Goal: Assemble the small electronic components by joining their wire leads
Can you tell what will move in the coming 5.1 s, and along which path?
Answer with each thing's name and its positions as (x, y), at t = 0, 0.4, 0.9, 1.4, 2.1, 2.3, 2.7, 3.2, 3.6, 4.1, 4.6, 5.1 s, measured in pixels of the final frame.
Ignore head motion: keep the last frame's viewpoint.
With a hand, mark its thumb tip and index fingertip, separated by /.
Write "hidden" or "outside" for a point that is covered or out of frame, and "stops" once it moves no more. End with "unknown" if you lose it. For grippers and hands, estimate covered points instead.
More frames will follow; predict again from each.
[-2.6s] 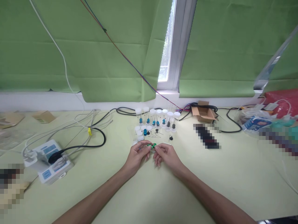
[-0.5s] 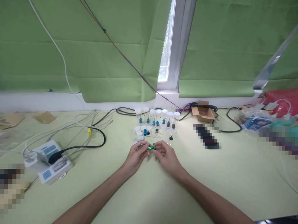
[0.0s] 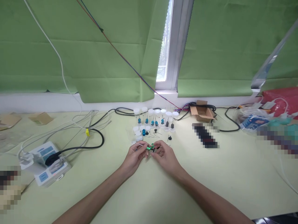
left hand: (148, 145)/(148, 146) (148, 145)/(148, 146) (148, 145)/(148, 146) (147, 145)/(148, 146) (148, 145)/(149, 147) (148, 145)/(148, 146) (149, 145)/(149, 147) (147, 143)/(149, 146) (145, 141)/(148, 145) (148, 144)/(148, 144) (148, 144)/(149, 144) (143, 139)/(149, 143)

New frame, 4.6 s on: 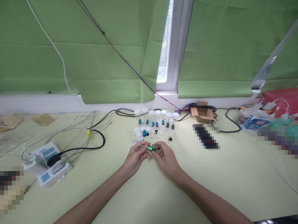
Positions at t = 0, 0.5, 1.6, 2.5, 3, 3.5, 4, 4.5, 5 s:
left hand: (148, 145)/(149, 145) (143, 140)/(150, 144) (147, 143)/(150, 147) stops

